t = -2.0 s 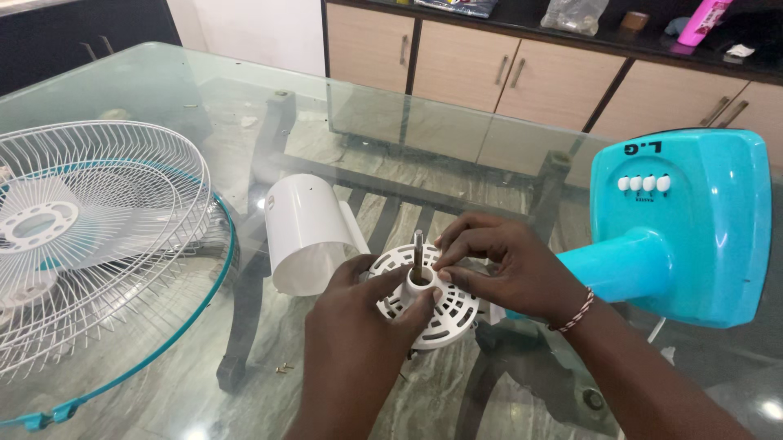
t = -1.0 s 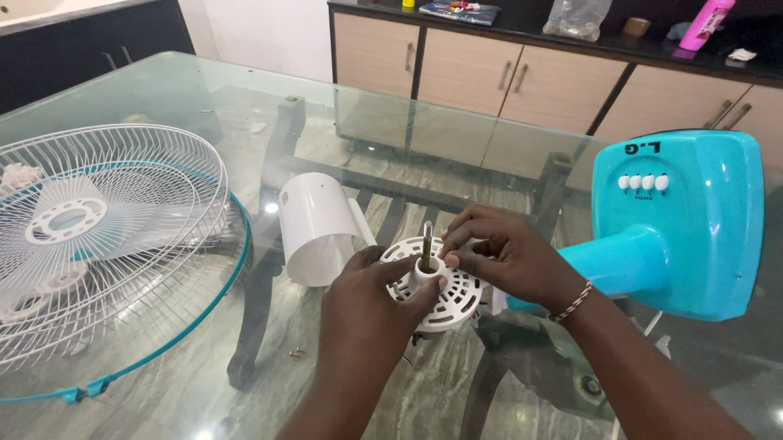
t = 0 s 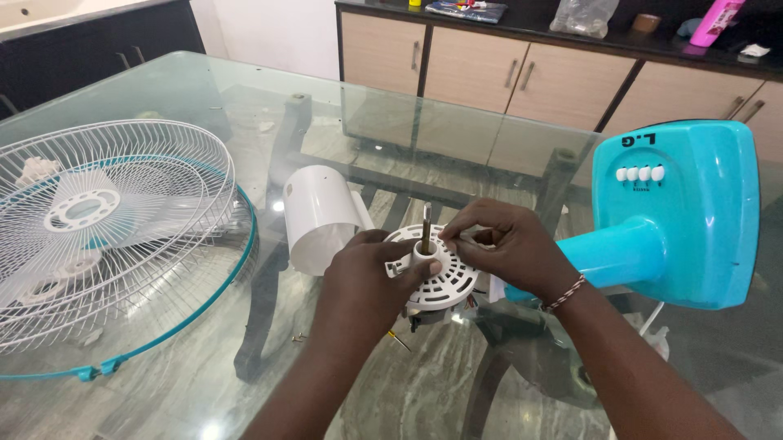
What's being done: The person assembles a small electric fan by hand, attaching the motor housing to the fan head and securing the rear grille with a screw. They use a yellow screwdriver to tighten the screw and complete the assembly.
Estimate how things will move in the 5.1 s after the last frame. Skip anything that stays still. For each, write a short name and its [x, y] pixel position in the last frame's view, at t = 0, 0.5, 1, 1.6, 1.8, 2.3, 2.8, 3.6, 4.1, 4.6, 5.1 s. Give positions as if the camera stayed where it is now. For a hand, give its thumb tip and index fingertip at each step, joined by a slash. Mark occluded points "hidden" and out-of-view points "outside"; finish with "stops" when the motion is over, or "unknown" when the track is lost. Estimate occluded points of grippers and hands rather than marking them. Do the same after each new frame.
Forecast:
white round slotted motor cover: [432, 266] [434, 267] [434, 261] [435, 256] [432, 254] [434, 254] [433, 253] [428, 254] stops
left hand: [434, 269]/[413, 246] [416, 273]/[420, 243] [437, 263]/[420, 235] [436, 259]/[421, 231] [432, 255]/[423, 228] [434, 255]/[420, 231] [435, 252]/[419, 232] [429, 251]/[415, 231] [426, 249]/[413, 230] stops
right hand: [454, 248]/[445, 238] [467, 236]/[455, 226] [455, 233]/[448, 229] [468, 218]/[459, 213] [468, 217]/[458, 212] [468, 215]/[458, 210] [470, 217]/[458, 212] [445, 238]/[440, 228] [437, 260]/[439, 244] [435, 259]/[442, 239] [432, 264]/[425, 248]

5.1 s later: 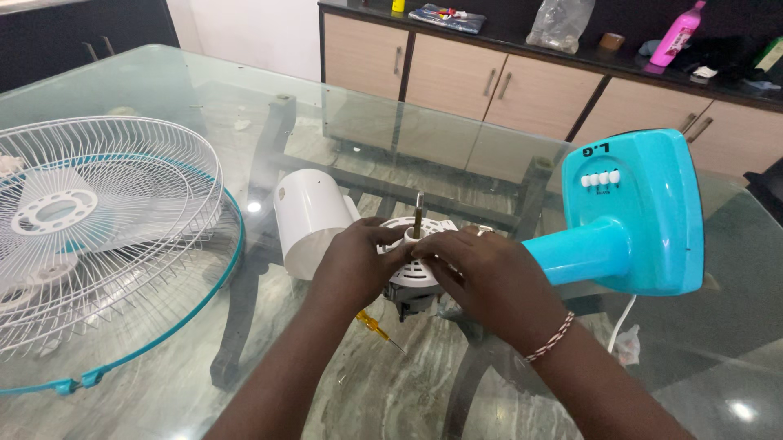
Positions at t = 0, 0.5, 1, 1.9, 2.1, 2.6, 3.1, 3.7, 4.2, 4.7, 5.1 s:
yellow screwdriver: [373, 325] [373, 325] [373, 325] [373, 325] [373, 325] [357, 311] [464, 273] [449, 203] [446, 200] [438, 202] [428, 201]
right hand: [427, 264]/[421, 249] [451, 273]/[416, 246] [436, 262]/[421, 241] [445, 306]/[442, 290] [414, 343]/[408, 329] [373, 336]/[373, 333] [457, 289]/[444, 280] [442, 212]/[441, 197] [438, 213]/[439, 195] [427, 217]/[433, 189] [420, 214]/[421, 144]

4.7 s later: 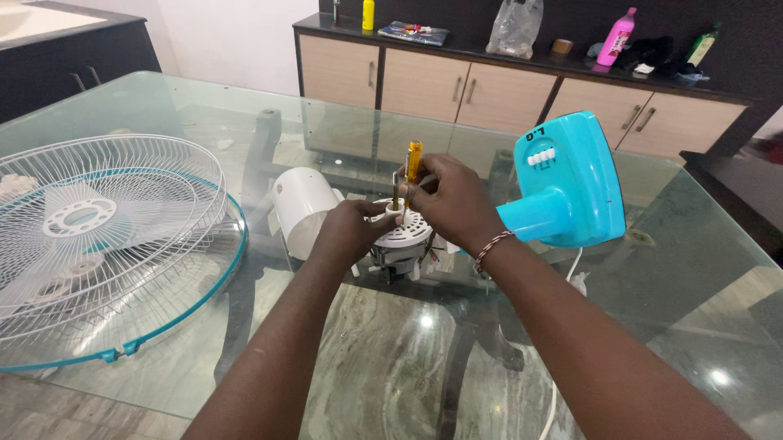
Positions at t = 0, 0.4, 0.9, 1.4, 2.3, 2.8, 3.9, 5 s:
yellow screwdriver: [411, 178] [402, 175] [405, 180] [404, 180] [403, 183] [399, 184] [396, 184] [402, 185]
right hand: [403, 189]/[406, 167] [397, 185]/[393, 128] [400, 170]/[405, 143] [398, 161]/[402, 143] [392, 162]/[394, 142] [389, 161]/[384, 135] [386, 158]/[383, 137] [392, 155]/[390, 139]

